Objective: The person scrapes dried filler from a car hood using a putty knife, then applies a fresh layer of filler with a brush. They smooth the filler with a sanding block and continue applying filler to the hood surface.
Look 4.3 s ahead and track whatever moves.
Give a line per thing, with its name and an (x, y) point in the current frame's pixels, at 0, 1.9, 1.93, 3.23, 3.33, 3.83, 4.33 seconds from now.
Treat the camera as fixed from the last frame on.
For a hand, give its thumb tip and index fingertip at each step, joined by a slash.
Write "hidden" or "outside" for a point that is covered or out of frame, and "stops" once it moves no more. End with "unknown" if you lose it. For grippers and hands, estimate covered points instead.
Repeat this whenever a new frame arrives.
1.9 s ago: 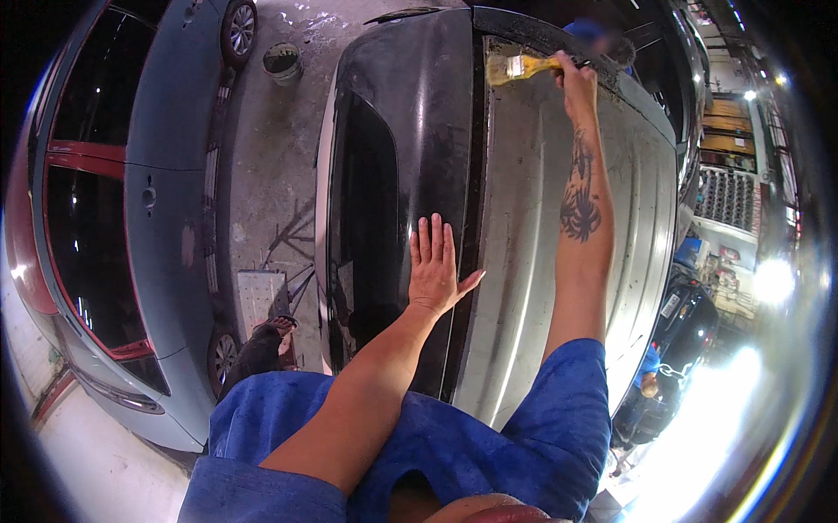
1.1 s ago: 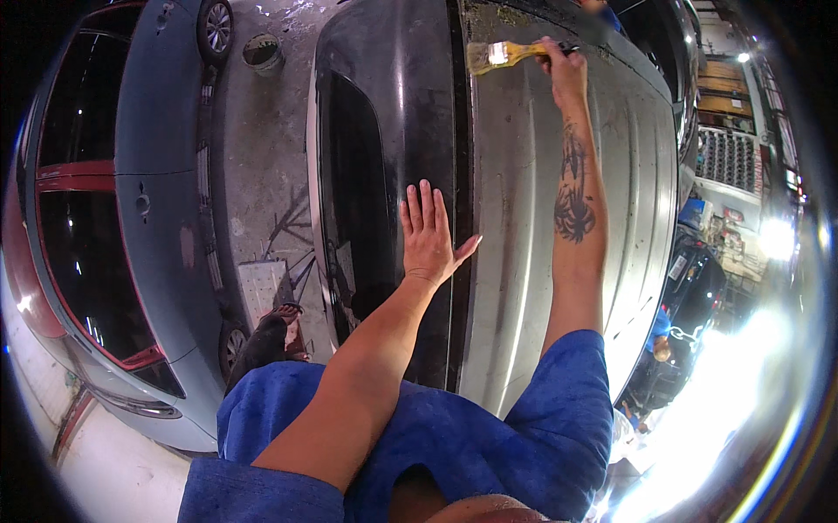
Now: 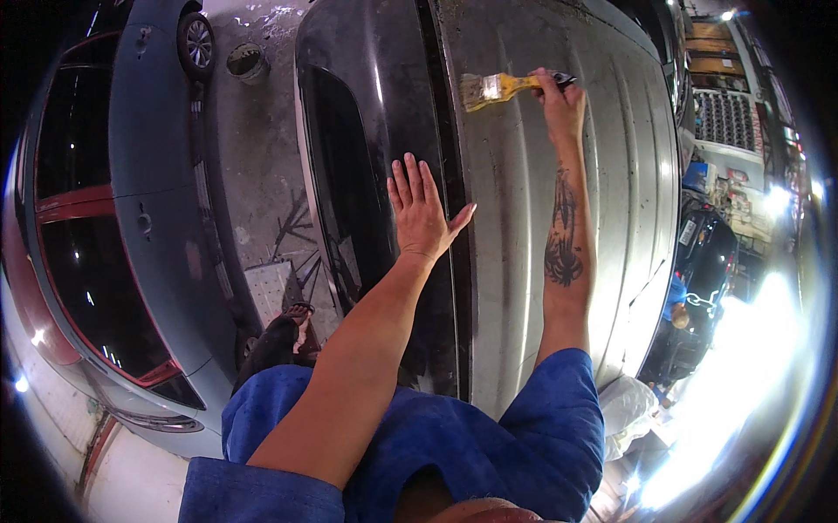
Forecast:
yellow-handled paintbrush: (503, 86) (505, 404) (504, 410) (459, 508) (459, 508) (477, 515) (477, 512)
left hand: (470, 205)/(420, 161) (457, 179)/(403, 137) (458, 178)/(404, 136) (308, 253)/(323, 251) (272, 292)/(283, 300) (303, 367)/(297, 366) (359, 360)/(351, 338)
right hand: (536, 68)/(527, 75) (499, 433)/(498, 425) (497, 440)/(496, 432) (439, 521)/(441, 517) (440, 520)/(442, 516) outside outside/(460, 522)

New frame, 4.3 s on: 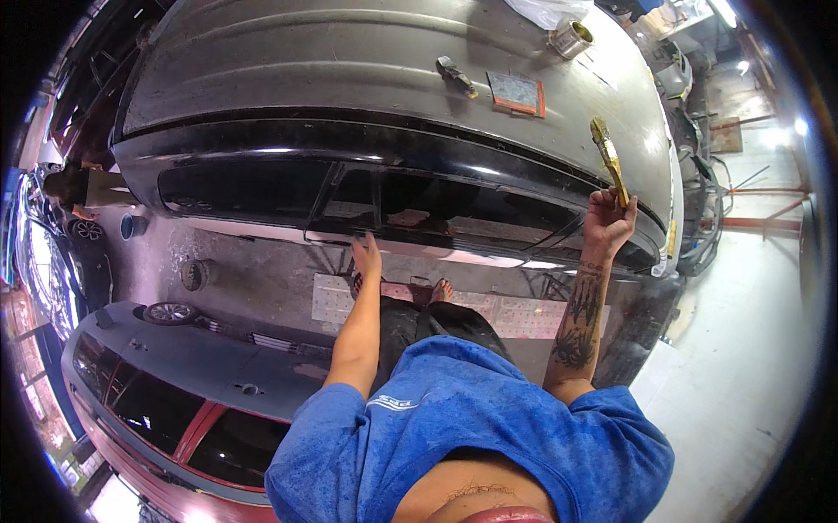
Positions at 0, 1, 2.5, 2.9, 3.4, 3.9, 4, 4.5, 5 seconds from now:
yellow-handled paintbrush: (610, 157) (456, 100) (488, 111) (497, 113) (523, 119) (548, 113) (570, 114) (598, 214) (648, 196)
left hand: (368, 233)/(357, 234) (339, 161)/(344, 183) (334, 166)/(347, 176) (333, 166)/(347, 177) unknown
right hand: (637, 199)/(622, 189) (466, 77)/(464, 87) (497, 103)/(496, 103) (506, 103)/(505, 106) (530, 110)/(528, 113) (555, 109)/(549, 112) (588, 119)/(578, 119) (615, 243)/(605, 235) (650, 212)/(649, 210)

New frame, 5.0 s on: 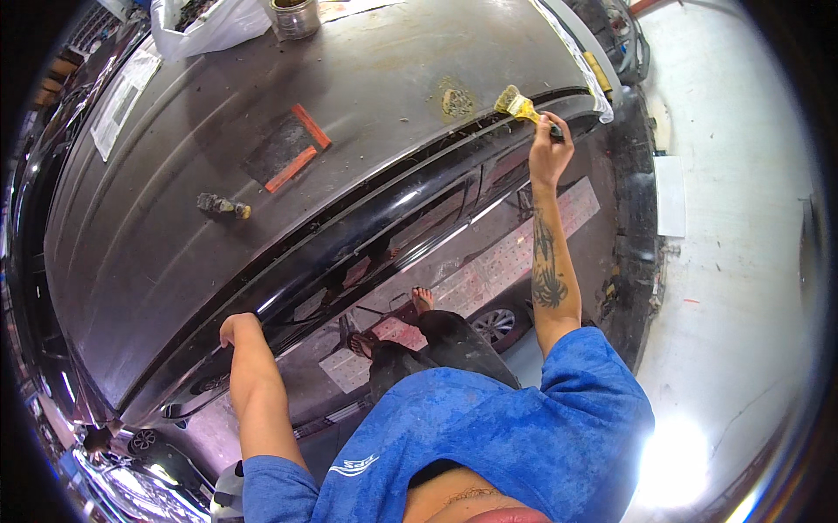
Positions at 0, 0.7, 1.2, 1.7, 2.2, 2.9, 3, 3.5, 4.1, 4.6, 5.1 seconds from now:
yellow-handled paintbrush: (525, 110) (359, 100) outside outside (287, 1) stops
right hand: (545, 118)/(542, 115) (414, 115)/(409, 106) outside outside (418, 232)/(414, 241) (462, 254)/(459, 257) (461, 257)/(459, 260) (464, 271)/(462, 271) (482, 304)/(477, 303) (492, 320)/(487, 317) (469, 332)/(469, 328)

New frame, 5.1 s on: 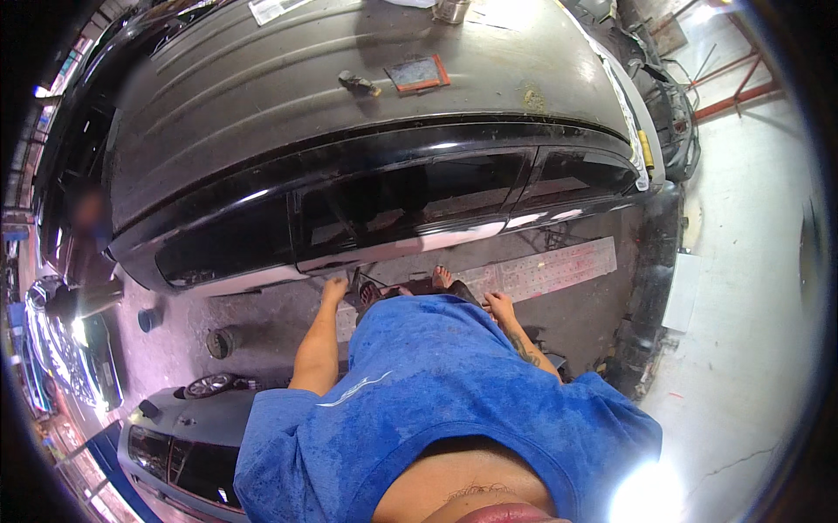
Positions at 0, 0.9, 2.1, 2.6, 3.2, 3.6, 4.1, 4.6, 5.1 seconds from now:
steel scraper with orange grip: (420, 73) (420, 73) (421, 69) (508, 67) (541, 193) (566, 141) (477, 128) stops
wide steel scraper with orange grip: (415, 78) (415, 78) (409, 77) (433, 91) (434, 110) (426, 98) (406, 111) stops
left hand: (346, 277)/(343, 280) (400, 112)/(390, 103) (419, 95)/(415, 81) (430, 101)/(436, 92) (427, 121)/(447, 107) (418, 115)/(439, 99) (395, 128)/(416, 110) (400, 126)/(421, 111) (407, 124)/(419, 112)
right hand: (485, 292)/(485, 294) (512, 197)/(519, 189) (419, 75)/(440, 72) (522, 71)/(518, 72) (555, 192)/(551, 189) (564, 150)/(568, 138) (467, 144)/(459, 126) (472, 142)/(464, 123) (463, 129)/(457, 113)

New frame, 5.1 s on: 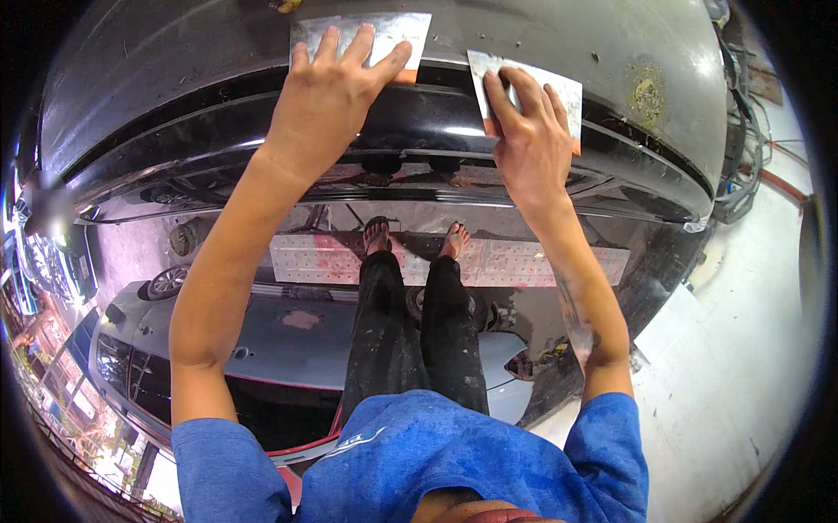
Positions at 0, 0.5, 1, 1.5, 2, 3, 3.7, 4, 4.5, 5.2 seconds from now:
steel scraper with orange grip: (525, 103) (538, 34) (551, 77) (553, 17) (563, 45) outside outside outside outside outside
wide steel scraper with orange grip: (360, 48) (393, 18) (394, 93) (409, 7) outside outside outside outside outside outside
left hand: (366, 64)/(400, 41) (401, 55)/(434, 33) (412, 101)/(440, 75) (425, 36)/(454, 17) (391, 1)/outside outside outside outside outside outside
right hand: (492, 99)/(488, 65) (516, 58)/(498, 25) (521, 58)/(504, 30) (539, 34)/(518, 11) (536, 37)/(522, 16) outside outside outside outside outside

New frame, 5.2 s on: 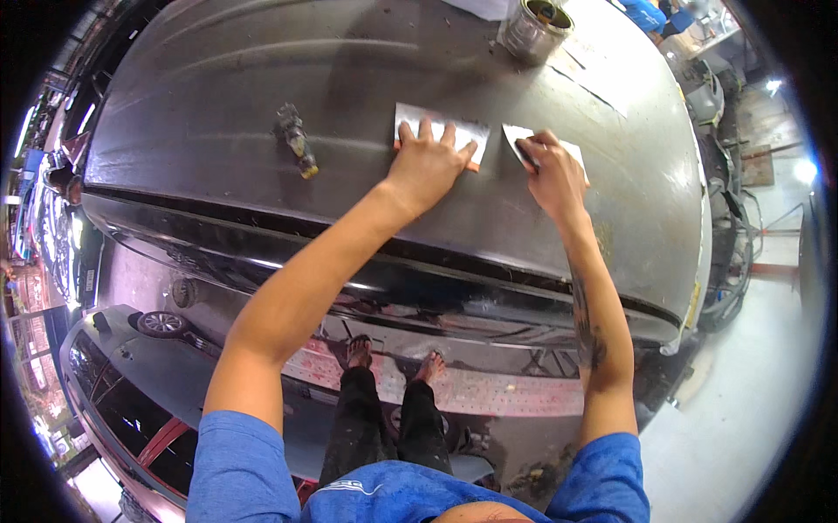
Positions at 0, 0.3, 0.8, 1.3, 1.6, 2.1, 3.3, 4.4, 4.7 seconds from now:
steel scraper with orange grip: (545, 153) (537, 100) (563, 147) (583, 183) (589, 146) (603, 154) (641, 284) (667, 282) (670, 287)
wide steel scraper with orange grip: (441, 137) (468, 70) (472, 113) (495, 152) (508, 112) (519, 115) (588, 180) (655, 230) (655, 248)
left hand: (461, 166)/(467, 148) (498, 98)/(492, 90) (497, 137)/(494, 134) (515, 179)/(518, 166) (516, 134)/(525, 130) (535, 133)/(538, 131) (585, 193)/(597, 197) (655, 251)/(657, 248) (650, 268)/(656, 265)
right hand: (526, 157)/(520, 147) (540, 103)/(534, 94) (558, 152)/(547, 140) (567, 184)/(563, 177) (574, 143)/(571, 135) (601, 160)/(587, 144) (637, 280)/(634, 268) (663, 290)/(664, 276) (662, 298)/(664, 285)

